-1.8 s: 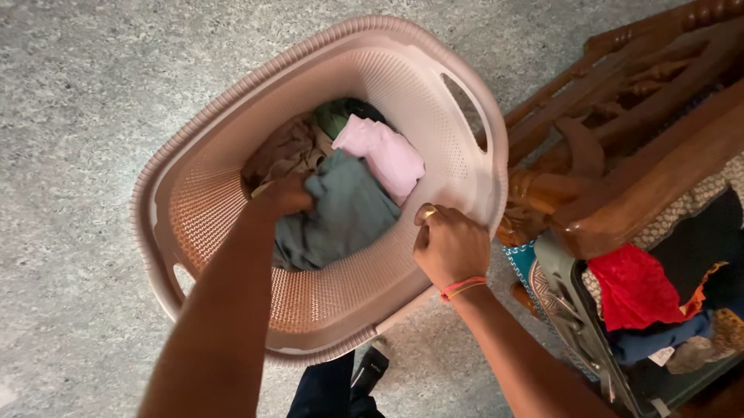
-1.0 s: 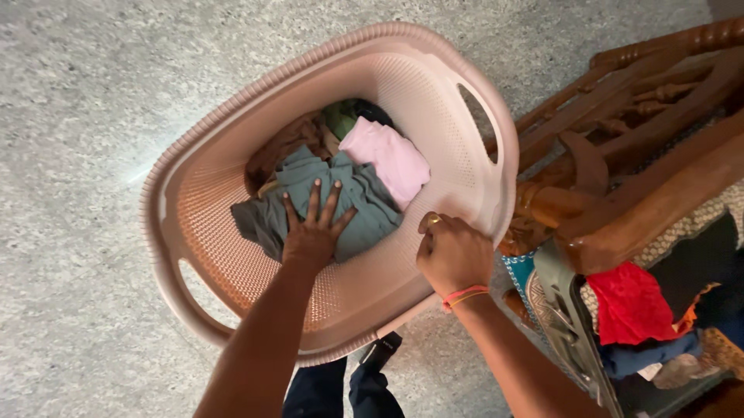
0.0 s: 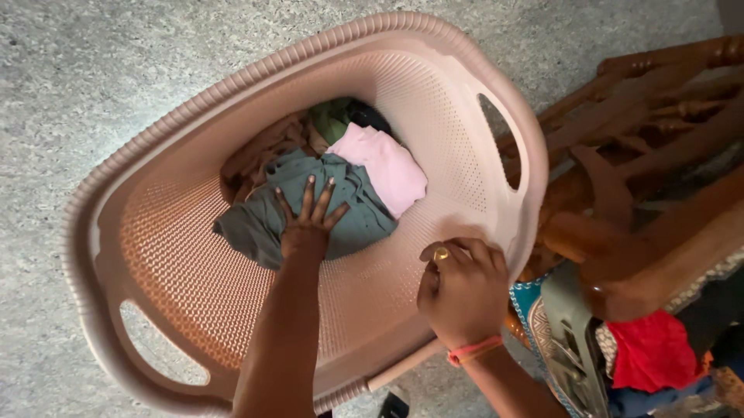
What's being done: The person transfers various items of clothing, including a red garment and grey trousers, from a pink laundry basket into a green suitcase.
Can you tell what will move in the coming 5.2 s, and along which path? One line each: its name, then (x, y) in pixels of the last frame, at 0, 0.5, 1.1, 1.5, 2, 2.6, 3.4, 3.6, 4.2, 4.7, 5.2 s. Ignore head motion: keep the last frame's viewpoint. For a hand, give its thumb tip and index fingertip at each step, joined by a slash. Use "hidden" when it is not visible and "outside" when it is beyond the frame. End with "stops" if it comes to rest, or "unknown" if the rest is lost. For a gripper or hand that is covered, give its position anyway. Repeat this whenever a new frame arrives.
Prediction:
left hand: (310, 228)/(347, 204) (328, 241)/(347, 212) (378, 306)/(366, 311) (371, 294)/(361, 290) (353, 286)/(330, 277) (675, 388)/(712, 353) (677, 340)/(700, 289) (673, 339)/(694, 286) (679, 337)/(702, 284) (698, 350)/(703, 290) (623, 388)/(628, 374)
right hand: (436, 270)/(427, 265) (426, 260)/(421, 254) (418, 241)/(418, 238) (413, 270)/(409, 255) (490, 397)/(504, 345) (681, 407)/(698, 394) (713, 371)/outside (708, 359)/outside outside outside outside/(647, 386)

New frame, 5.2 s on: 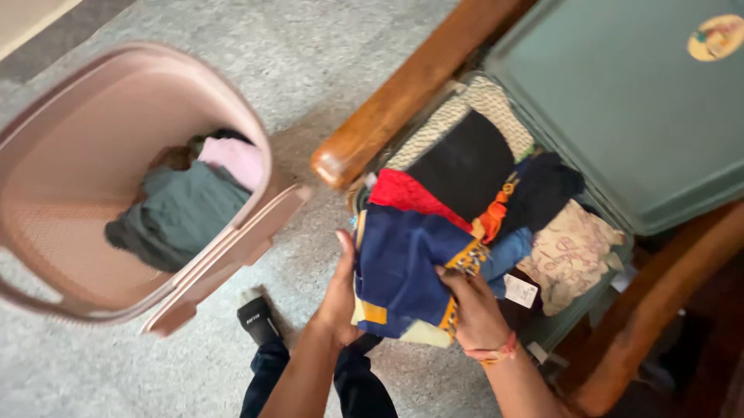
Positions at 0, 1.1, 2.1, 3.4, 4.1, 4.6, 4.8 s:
navy cloth with orange trim: (409, 269) (70, 245) (211, 198) (239, 181) (224, 174) (212, 165) (231, 166)
left hand: (353, 237)/(400, 243) (93, 268)/(83, 254) (207, 213)/(211, 206) (262, 220)/(258, 214) (194, 224)/(191, 211) (209, 206)/(206, 178) (219, 206)/(226, 184)
right hand: (448, 274)/(436, 255) (207, 191)/(194, 185) (220, 203)/(222, 199) (221, 206)/(231, 183) (267, 175)/(279, 169) (240, 190)/(245, 165) (243, 203)/(258, 165)

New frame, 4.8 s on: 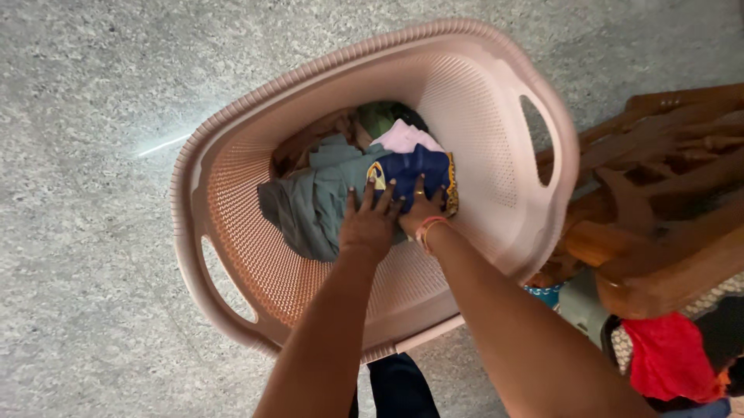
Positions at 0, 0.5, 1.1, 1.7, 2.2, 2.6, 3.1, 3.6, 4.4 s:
red, black and beige clothes bundle: (707, 343) (707, 343) (707, 343) (707, 343) (707, 343) (707, 343) (707, 343) (707, 343) outside
left hand: (392, 222)/(402, 196) (388, 225)/(398, 200) (416, 309)/(400, 307) (410, 278)/(397, 274) (382, 267)/(366, 261) (486, 313)/(491, 291) (722, 367)/outside (701, 341)/(729, 290) (726, 308)/(697, 291)
right hand: (395, 212)/(423, 173) (400, 212)/(421, 172) (440, 263)/(442, 254) (442, 247)/(450, 245) (486, 346)/(499, 300) (722, 407)/outside (702, 369)/(725, 345) (692, 362)/(699, 334) (693, 365)/(711, 334)

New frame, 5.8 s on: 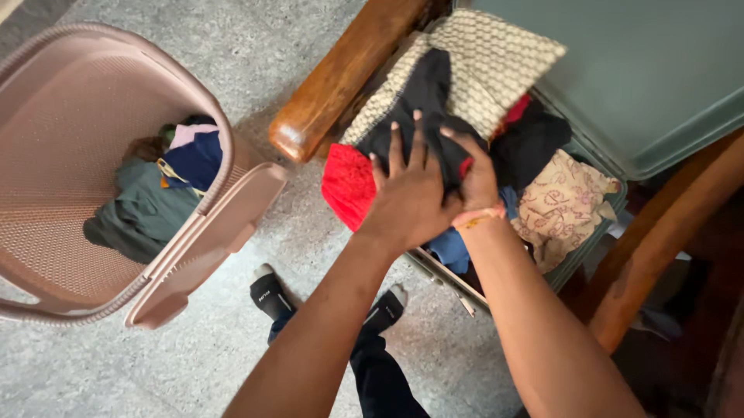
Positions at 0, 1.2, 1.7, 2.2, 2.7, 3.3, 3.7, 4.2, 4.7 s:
red, black and beige clothes bundle: (421, 122) (246, 238) (186, 271) (120, 271) (29, 236) outside outside outside outside
left hand: (453, 198)/(433, 133) (187, 270)/(219, 246) (135, 308)/(171, 278) (72, 316)/(106, 279) outside outside outside outside outside
right hand: (453, 136)/(434, 125) (266, 210)/(256, 218) (183, 226)/(186, 228) (137, 241)/(144, 230) (115, 222)/(132, 196) (87, 259)/(120, 239) (69, 332)/(90, 317) (93, 324)/(109, 309) outside

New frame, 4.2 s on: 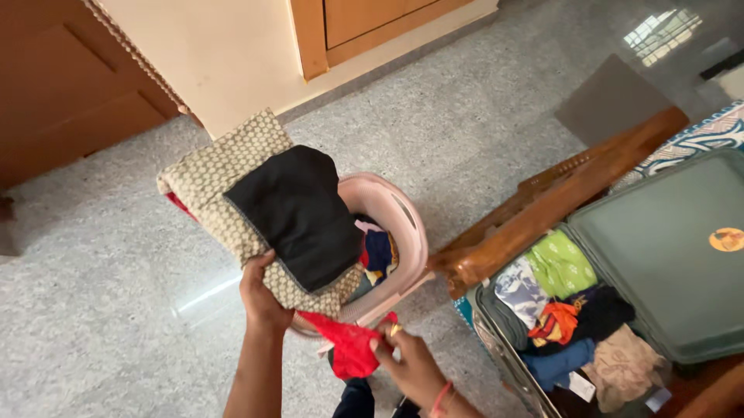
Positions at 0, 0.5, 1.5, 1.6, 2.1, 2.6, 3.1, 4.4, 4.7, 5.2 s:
red, black and beige clothes bundle: (291, 223) (330, 287) (454, 388) (451, 387) (453, 364) (441, 345) (398, 332) (344, 219) (352, 261) (341, 277)
left hand: (269, 259)/(285, 242) (297, 296)/(314, 282) (386, 391)/(403, 391) (385, 393)/(407, 395) (381, 364)/(414, 344) (382, 343)/(409, 326) (354, 335)/(378, 322) (312, 254)/(309, 230) (330, 285)/(337, 271) (331, 288)/(334, 278)
right hand: (373, 349)/(376, 342) (420, 367)/(403, 341) (459, 287)/(457, 257) (456, 285)/(453, 251) (549, 267)/(467, 285) (487, 325)/(438, 300) (424, 316)/(398, 312) (376, 248)/(366, 227) (390, 269)/(390, 262) (357, 292)/(362, 252)

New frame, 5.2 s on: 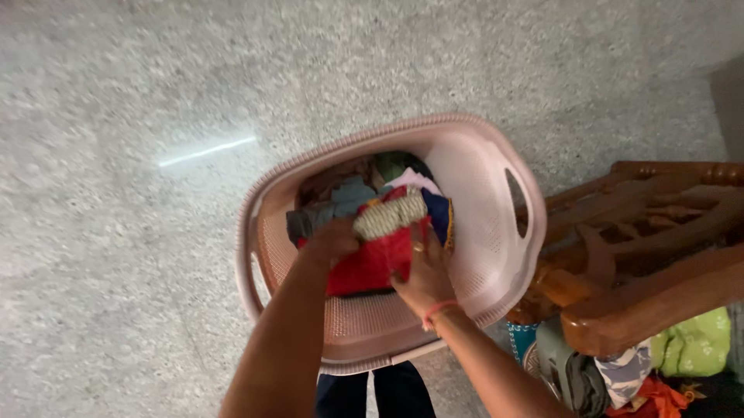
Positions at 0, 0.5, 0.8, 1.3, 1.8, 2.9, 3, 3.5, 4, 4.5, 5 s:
left hand: (355, 245)/(360, 231) (362, 264)/(349, 214) (367, 271)/(350, 215) (348, 245)/(350, 214) (350, 242)/(349, 213) (338, 294)/(350, 263) (330, 303)/(347, 266) (343, 310)/(362, 265) (514, 388)/(543, 342) outside outside
right hand: (392, 275)/(413, 225) (385, 258)/(392, 212) (384, 257)/(389, 200) (382, 256)/(387, 202) (381, 253)/(381, 200) (401, 283)/(407, 238) (404, 288)/(419, 237) (575, 353)/(607, 293) outside outside outside

